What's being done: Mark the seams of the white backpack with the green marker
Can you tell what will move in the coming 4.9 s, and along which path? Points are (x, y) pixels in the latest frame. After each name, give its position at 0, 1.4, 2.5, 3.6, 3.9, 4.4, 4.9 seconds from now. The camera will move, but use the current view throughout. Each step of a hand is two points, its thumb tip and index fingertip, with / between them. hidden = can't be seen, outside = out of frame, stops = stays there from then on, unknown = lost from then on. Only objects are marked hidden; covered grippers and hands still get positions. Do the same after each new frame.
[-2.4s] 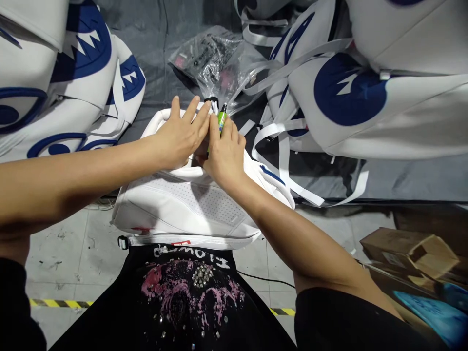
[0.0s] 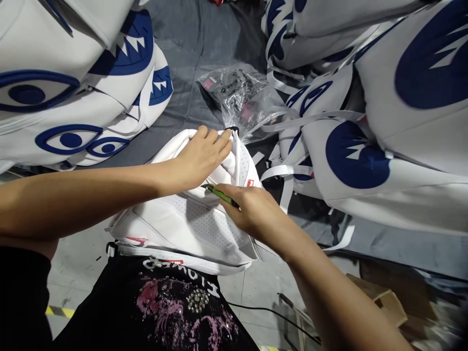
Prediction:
green marker: (223, 196) (220, 192) (217, 189) (218, 191) (221, 192) (222, 192) (210, 186)
white backpack with blue shark print: (194, 210) (193, 207) (196, 207) (197, 206) (200, 207) (209, 209) (217, 210)
left hand: (209, 164)/(232, 142) (207, 163)/(230, 142) (207, 163)/(233, 141) (209, 165)/(234, 142) (207, 164)/(233, 141) (198, 173)/(232, 140) (183, 172)/(226, 137)
right hand: (222, 199)/(212, 193) (221, 195)/(208, 186) (215, 192)/(209, 185) (216, 194)/(210, 188) (218, 195)/(211, 188) (221, 195)/(212, 186) (208, 191)/(199, 178)

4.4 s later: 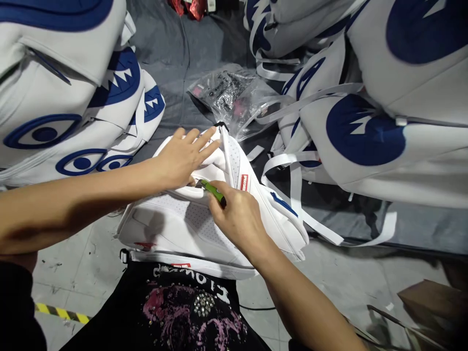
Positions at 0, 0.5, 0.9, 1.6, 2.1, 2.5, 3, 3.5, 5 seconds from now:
green marker: (214, 191) (200, 187) (200, 187) (200, 188) (192, 184) (197, 185) (196, 185) (197, 188) (192, 183)
white backpack with blue shark print: (206, 210) (215, 209) (220, 208) (222, 209) (219, 207) (211, 207) (210, 206) (210, 206) (206, 204)
left hand: (192, 176)/(218, 141) (177, 177)/(212, 139) (172, 169)/(208, 142) (165, 170)/(201, 133) (166, 170)/(200, 132) (169, 172)/(200, 132) (172, 174)/(200, 132) (171, 172)/(200, 133) (169, 169)/(199, 134)
right hand: (211, 194)/(205, 187) (198, 191)/(190, 180) (197, 190)/(189, 179) (197, 191)/(190, 180) (190, 187)/(186, 179) (192, 189)/(183, 178) (189, 185)/(183, 180) (192, 187)/(186, 181) (189, 185)/(186, 184)

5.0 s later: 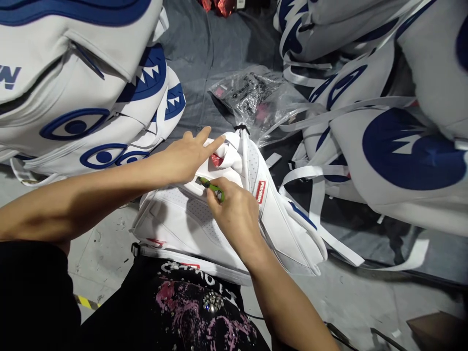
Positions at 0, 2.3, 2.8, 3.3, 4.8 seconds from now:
white backpack with blue shark print: (223, 210) (218, 216) (217, 211) (221, 212) (207, 221)
left hand: (187, 170)/(223, 137) (187, 162)/(220, 138) (187, 162)/(221, 137) (186, 161)/(221, 138) (175, 191)/(171, 165)

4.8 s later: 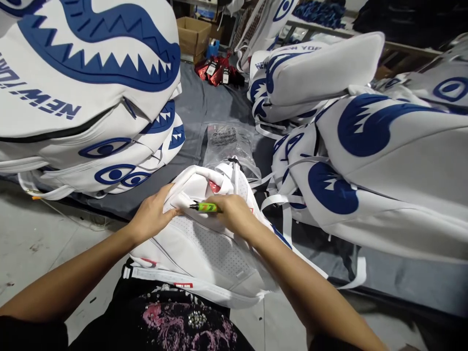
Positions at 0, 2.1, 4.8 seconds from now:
green marker: (206, 207) outside (285, 187)
white backpack with blue shark print: (205, 237) hidden outside
white backpack with blue shark print: (88, 68) (88, 68) (185, 202)
right hand: (217, 210)/(207, 208) outside (267, 186)/(268, 185)

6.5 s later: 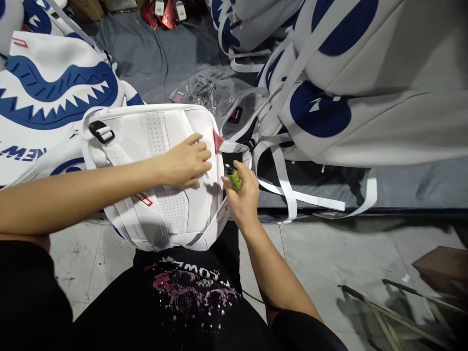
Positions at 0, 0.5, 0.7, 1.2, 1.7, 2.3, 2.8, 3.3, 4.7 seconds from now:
green marker: (233, 177) (229, 196) (234, 194) (236, 182) (235, 184) (231, 180) (223, 213) (185, 202) (188, 143)
white backpack with blue shark print: (161, 175) (151, 169) (150, 167) (148, 164) (150, 165) (151, 166) (137, 209) (161, 224) (166, 197)
left hand: (199, 180)/(196, 167) (200, 177)/(200, 181) (200, 176)/(200, 180) (194, 181)/(198, 186) (196, 179)/(200, 184) (197, 178)/(199, 182) (187, 170)/(178, 168) (170, 185)/(161, 183) (173, 163)/(182, 129)
right hand: (226, 177)/(231, 165) (229, 192)/(218, 180) (234, 194)/(226, 180) (223, 178)/(224, 178) (218, 180)/(221, 179) (216, 177)/(218, 178) (211, 197)/(214, 182) (179, 198)/(170, 194) (180, 165)/(182, 149)

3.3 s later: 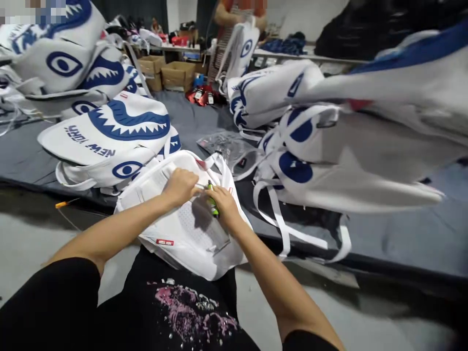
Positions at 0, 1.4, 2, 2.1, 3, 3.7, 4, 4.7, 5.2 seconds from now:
green marker: (212, 201) (212, 169) (208, 180) (215, 184) (207, 190) (206, 188) (202, 186) (193, 182) (194, 181)
white backpack with blue shark print: (186, 216) (186, 204) (189, 202) (190, 203) (182, 201) (182, 201) (185, 199) (194, 201) (196, 201)
left hand: (199, 190)/(192, 188) (199, 179)/(212, 158) (198, 179)/(212, 161) (197, 179)/(211, 161) (199, 180)/(213, 160) (199, 179)/(212, 162) (196, 180)/(212, 162) (177, 176)/(202, 157) (173, 171)/(197, 155)
right hand: (208, 197)/(202, 193) (201, 183)/(206, 172) (205, 184)/(208, 173) (208, 183)/(210, 175) (203, 190)/(200, 186) (201, 188)/(196, 185) (200, 187)/(195, 183) (189, 182)/(185, 176) (190, 181)/(186, 175)

